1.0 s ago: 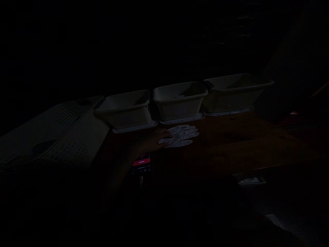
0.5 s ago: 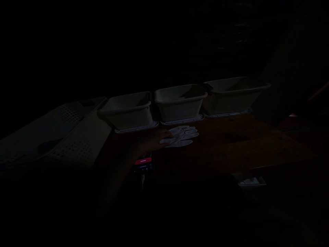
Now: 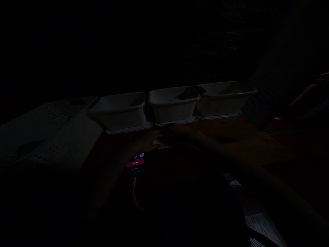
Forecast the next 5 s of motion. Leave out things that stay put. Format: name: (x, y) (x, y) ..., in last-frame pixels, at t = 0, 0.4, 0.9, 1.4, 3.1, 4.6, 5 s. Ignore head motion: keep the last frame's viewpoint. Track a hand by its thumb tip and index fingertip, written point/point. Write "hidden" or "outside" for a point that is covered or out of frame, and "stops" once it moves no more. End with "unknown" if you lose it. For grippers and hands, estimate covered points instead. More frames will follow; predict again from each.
white fabric glove: (164, 142) (170, 142) (170, 141) (170, 141) (172, 139) stops
right hand: (167, 135)/(166, 135) (166, 136)/(163, 132) (168, 132)/(170, 130) (168, 132)/(173, 132) unknown

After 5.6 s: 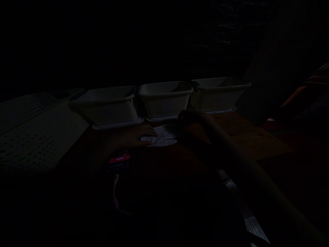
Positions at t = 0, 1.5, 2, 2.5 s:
right hand: (181, 125)/(180, 125) (176, 129)/(177, 129) (176, 128)/(175, 129) unknown

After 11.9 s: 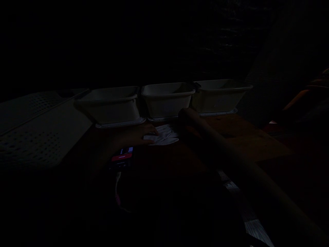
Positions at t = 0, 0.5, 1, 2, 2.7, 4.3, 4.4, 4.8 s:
right hand: (180, 119)/(181, 118) (168, 125)/(165, 126) (168, 125)/(165, 127) (170, 123)/(169, 121) (176, 119)/(175, 119) (180, 120)/(181, 120) stops

